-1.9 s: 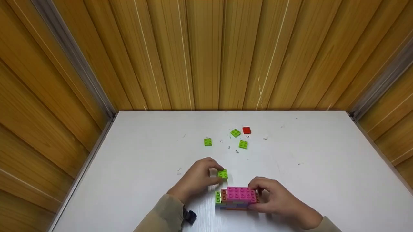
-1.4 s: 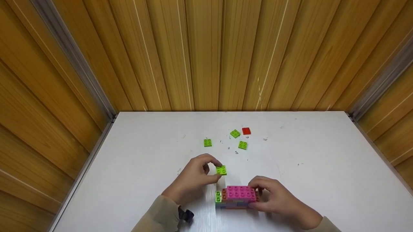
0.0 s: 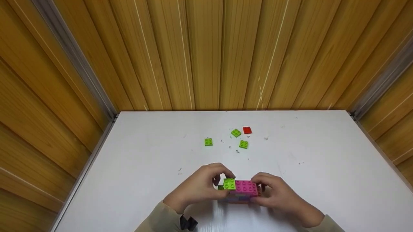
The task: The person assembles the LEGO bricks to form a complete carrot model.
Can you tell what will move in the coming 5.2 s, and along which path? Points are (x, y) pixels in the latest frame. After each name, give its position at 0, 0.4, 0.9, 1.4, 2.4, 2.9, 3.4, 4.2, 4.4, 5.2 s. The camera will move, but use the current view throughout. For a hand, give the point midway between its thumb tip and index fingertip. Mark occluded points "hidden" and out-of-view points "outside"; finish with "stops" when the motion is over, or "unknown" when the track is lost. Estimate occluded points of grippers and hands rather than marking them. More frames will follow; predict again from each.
right hand: (253, 195) (252, 195) (252, 195) (252, 195) (244, 192) (242, 191) (242, 191) (265, 148) (263, 141) (246, 146)

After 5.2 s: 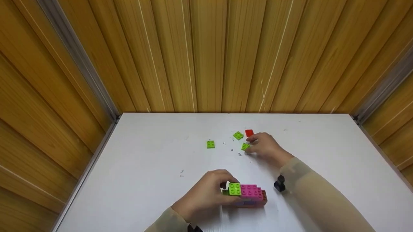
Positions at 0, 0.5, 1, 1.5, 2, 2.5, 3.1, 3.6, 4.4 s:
multicolored LEGO brick assembly: (247, 196) (246, 196) (243, 193) (239, 190) (237, 186) stops
lime green square LEGO plate: (235, 189) (234, 189) (231, 186) (228, 182) (226, 179) stops
lime green square LEGO plate: (246, 147) (246, 146) (252, 143) (252, 151) (251, 163) (248, 173) (248, 177) stops
left hand: (244, 195) (243, 196) (240, 192) (237, 188) (235, 185) (236, 184) (237, 184) stops
right hand: (249, 149) (249, 149) (256, 147) (255, 155) (254, 167) (250, 177) (249, 181) stops

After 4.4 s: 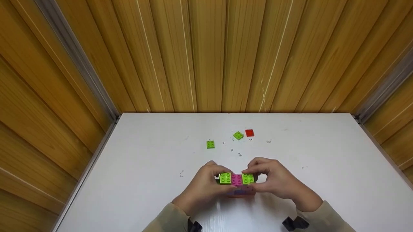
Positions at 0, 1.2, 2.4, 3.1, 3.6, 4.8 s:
right hand: (248, 182) (243, 183) (256, 152) (257, 129) (255, 134) (255, 139)

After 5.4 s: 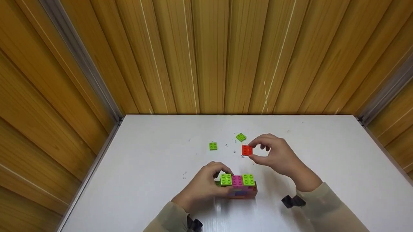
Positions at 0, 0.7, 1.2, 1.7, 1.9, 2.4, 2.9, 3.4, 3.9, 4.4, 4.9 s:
red square LEGO plate: (247, 150) (248, 164) (240, 175) (237, 179) stops
right hand: (252, 154) (254, 169) (246, 179) (242, 182) (242, 183) (241, 183) (241, 184) (240, 183) (240, 184) (247, 166) (252, 139)

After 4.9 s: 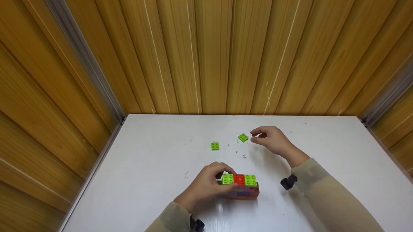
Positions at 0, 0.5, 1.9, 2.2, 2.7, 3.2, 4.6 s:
lime green square LEGO plate: (243, 138) (243, 138) (248, 143) (255, 150) (264, 163) (258, 175) (257, 179)
right hand: (254, 139) (250, 135) (250, 147) (258, 155) (265, 166) (260, 179) (258, 183)

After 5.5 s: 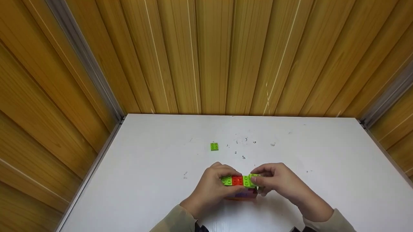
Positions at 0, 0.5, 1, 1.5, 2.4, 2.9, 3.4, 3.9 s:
left hand: (248, 184) (248, 184) (248, 184) (248, 184) (226, 157) (215, 144) (216, 147) (221, 151)

